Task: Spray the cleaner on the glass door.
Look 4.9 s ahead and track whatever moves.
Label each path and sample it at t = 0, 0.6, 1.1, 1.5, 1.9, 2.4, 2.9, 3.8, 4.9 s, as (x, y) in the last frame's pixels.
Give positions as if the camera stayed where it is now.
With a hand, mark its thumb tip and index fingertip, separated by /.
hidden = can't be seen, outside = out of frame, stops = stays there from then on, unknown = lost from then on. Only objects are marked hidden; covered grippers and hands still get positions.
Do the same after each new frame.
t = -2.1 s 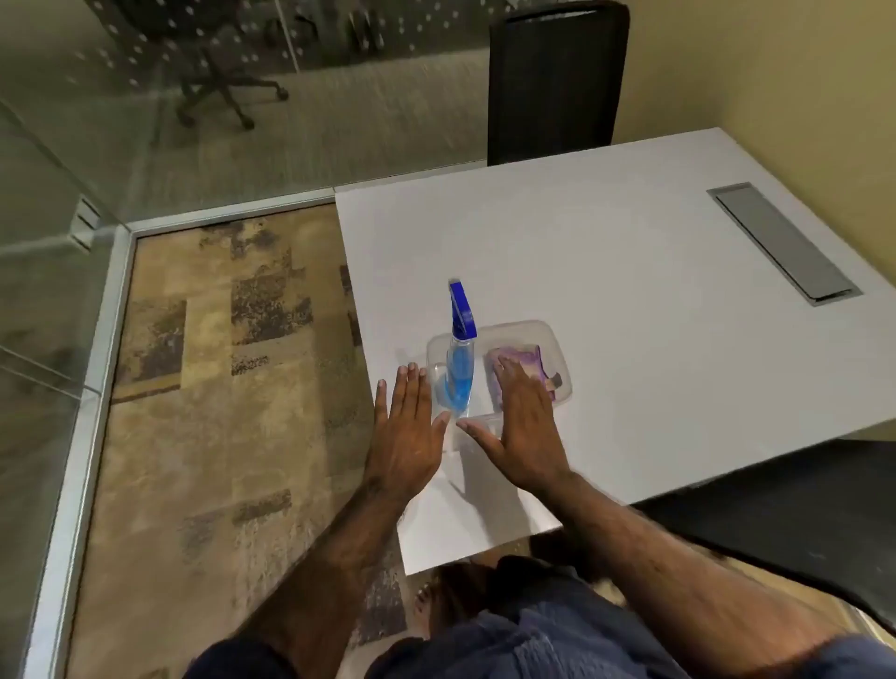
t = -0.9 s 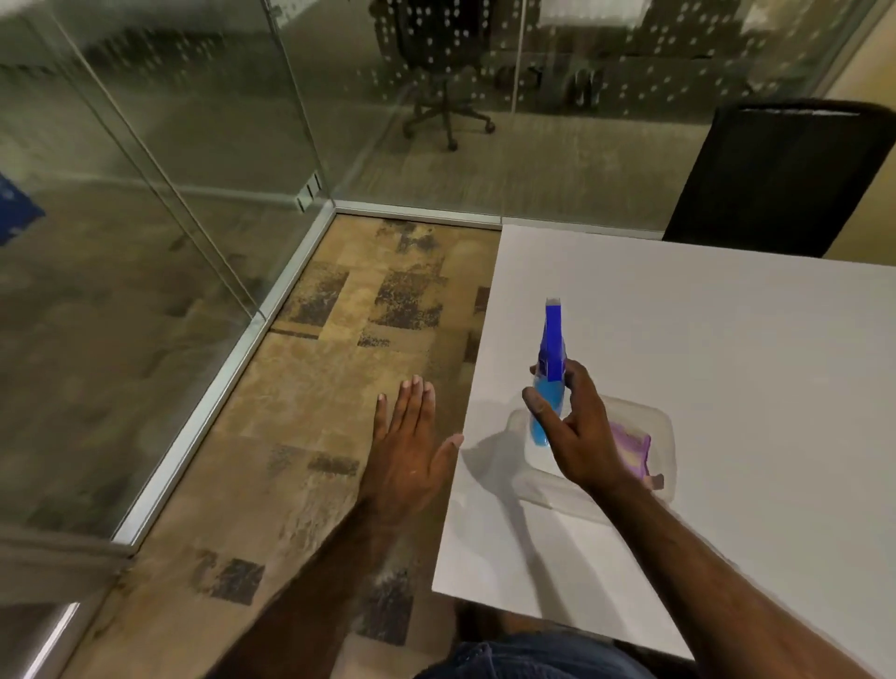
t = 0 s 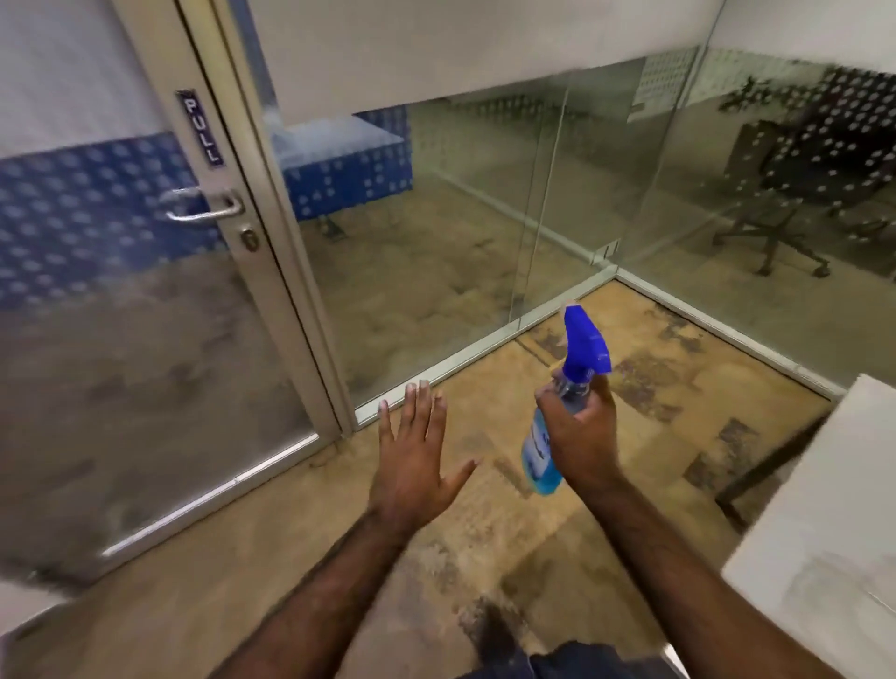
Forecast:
blue cleaner spray bottle: (561, 406) (268, 375) (10, 237) outside outside outside outside outside outside
left hand: (468, 456)/(430, 395) (223, 456)/(147, 419) outside outside outside outside outside outside outside
right hand: (531, 389)/(544, 375) (222, 359)/(234, 345) outside outside outside outside outside outside outside

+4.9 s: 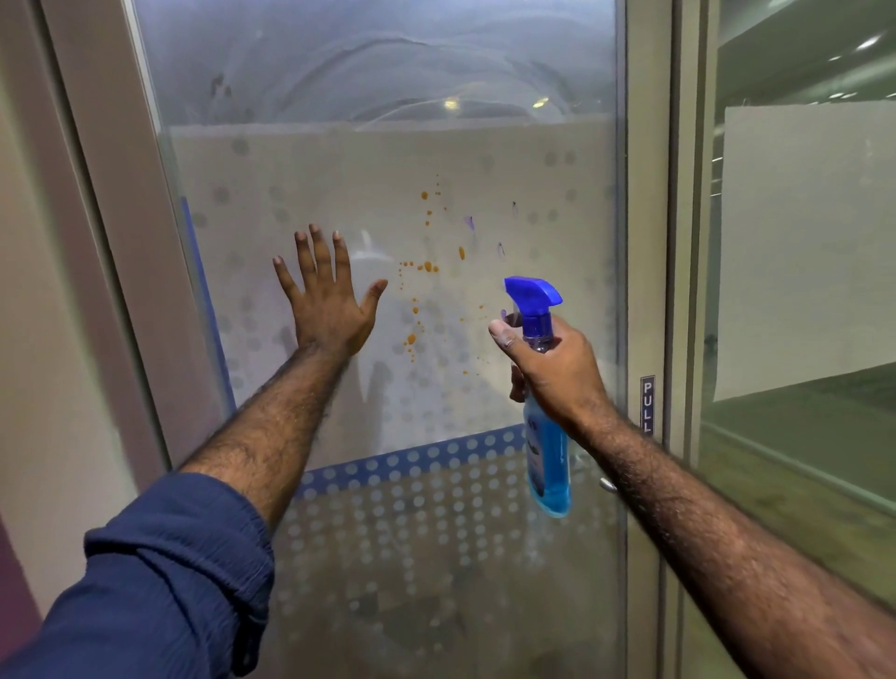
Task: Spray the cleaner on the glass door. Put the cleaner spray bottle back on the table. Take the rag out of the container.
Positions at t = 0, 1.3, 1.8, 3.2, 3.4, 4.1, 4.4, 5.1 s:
blue cleaner spray bottle: (542, 403) outside hidden hidden hidden hidden hidden hidden
left hand: (379, 279)/(329, 236) outside outside unknown
right hand: (498, 325)/(508, 326) outside outside unknown

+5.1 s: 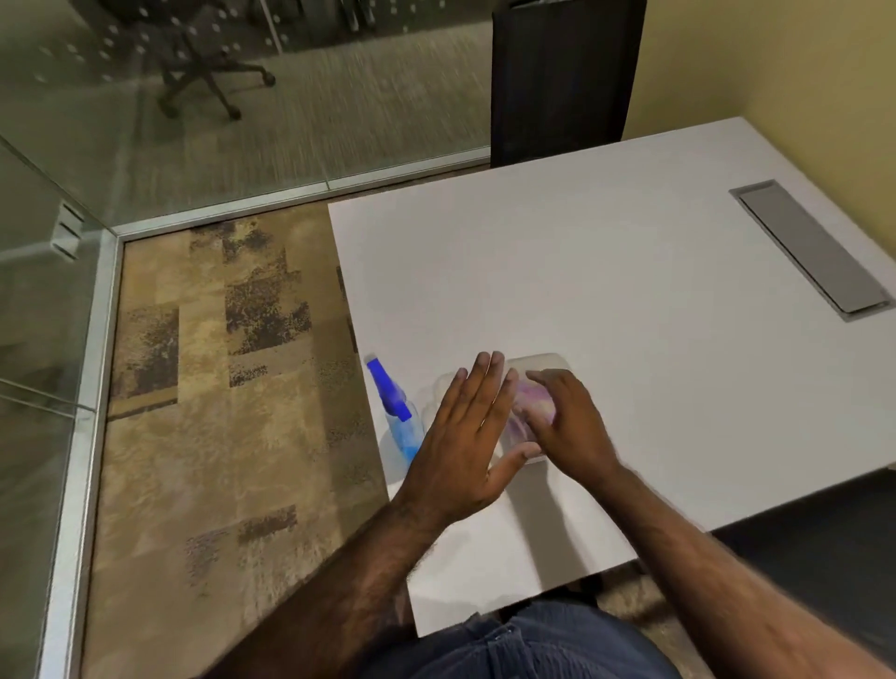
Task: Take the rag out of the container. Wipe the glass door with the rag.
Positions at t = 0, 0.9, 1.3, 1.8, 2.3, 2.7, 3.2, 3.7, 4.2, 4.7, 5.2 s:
purple rag: (529, 410) (515, 421) (516, 414) (520, 427) (495, 476) (406, 596) outside outside hidden hidden hidden
left hand: (530, 437)/(507, 369) (512, 397)/(508, 418) (532, 395)/(527, 414) (515, 428)/(522, 423) (472, 510)/(493, 509) outside outside outside unknown
right hand: (522, 405)/(531, 378) (529, 417)/(526, 417) (537, 418)/(539, 409) (554, 402)/(563, 383) (530, 479)/(515, 496) outside/(389, 617) outside outside unknown

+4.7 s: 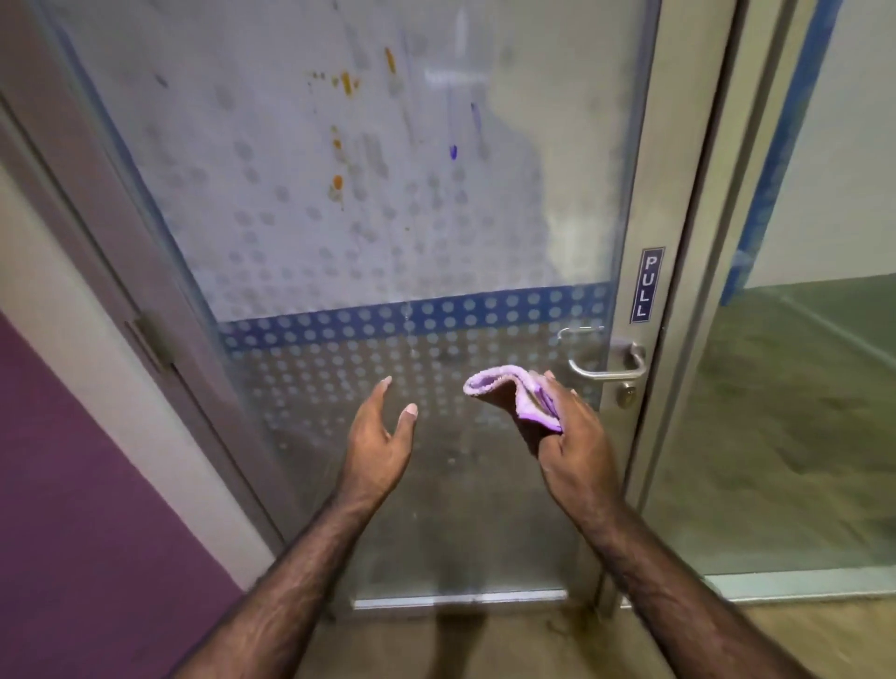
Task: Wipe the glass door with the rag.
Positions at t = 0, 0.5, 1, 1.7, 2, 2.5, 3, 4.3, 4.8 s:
purple rag: (517, 396) (502, 89) (431, 293) (447, 188) (402, 234) (437, 247) (436, 284) (465, 222) (470, 173)
left hand: (411, 407)/(387, 378) (294, 189)/(265, 151) (278, 167)/(239, 114) (285, 170)/(241, 115) stops
right hand: (558, 443)/(539, 375) (527, 144)/(532, 77) (415, 326)/(403, 287) (426, 177)/(454, 117) (373, 243)/(396, 188) (448, 262)/(436, 200) (418, 295)/(424, 257) (433, 239)/(452, 201) (447, 183)/(458, 137)

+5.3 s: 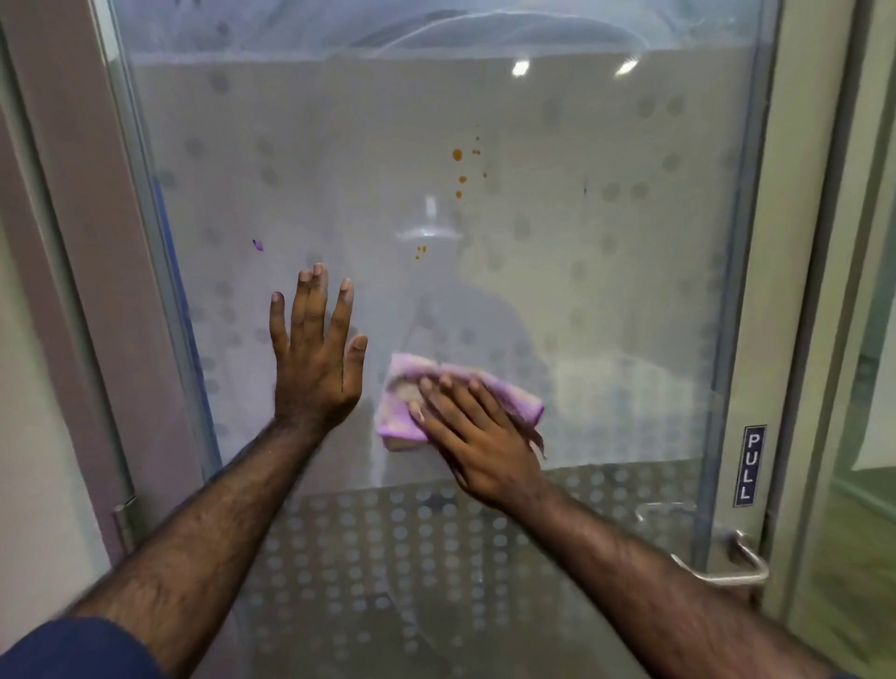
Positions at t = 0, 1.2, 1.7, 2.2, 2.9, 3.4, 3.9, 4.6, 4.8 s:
purple rag: (455, 406) (584, 188) (364, 387) (287, 220) (520, 319) (643, 257) (422, 392) (419, 282) (341, 374)
left hand: (354, 331)/(338, 281) (304, 312)/(246, 263) (276, 326)/(216, 277) (253, 304)/(194, 256) (371, 241)/(341, 171) (365, 240)/(342, 178) (333, 226)/(324, 175) (309, 221)/(301, 168) (281, 225)/(270, 171)
right hand: (456, 436)/(433, 393) (560, 181)/(601, 131) (355, 412)/(329, 370) (286, 236)/(264, 174) (502, 338)/(525, 286) (619, 244)/(660, 207) (419, 417)/(400, 363) (378, 297)/(406, 248) (319, 404)/(313, 357)

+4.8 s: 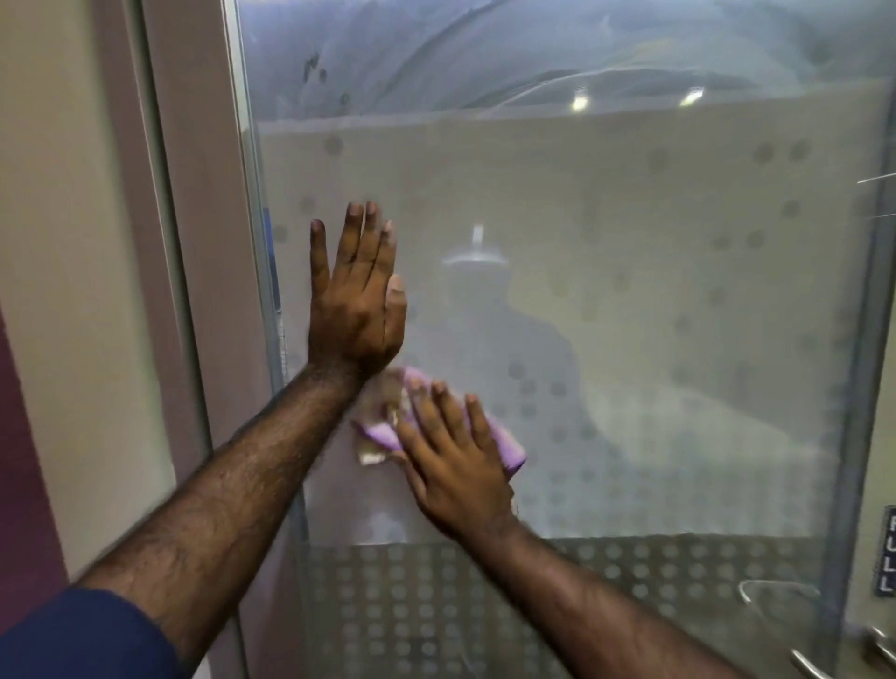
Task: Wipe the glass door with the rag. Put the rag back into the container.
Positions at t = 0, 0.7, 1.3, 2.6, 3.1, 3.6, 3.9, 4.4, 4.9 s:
purple rag: (431, 426) (777, 398) (518, 257) (654, 584) outside outside hidden hidden hidden
left hand: (387, 279)/(380, 228) (483, 361)/(476, 311) (467, 353)/(456, 307) (582, 519)/(572, 456) outside outside outside unknown
right hand: (409, 455)/(406, 407) (765, 406)/(783, 347) (502, 280)/(494, 222) (669, 576)/(652, 532) outside outside outside unknown

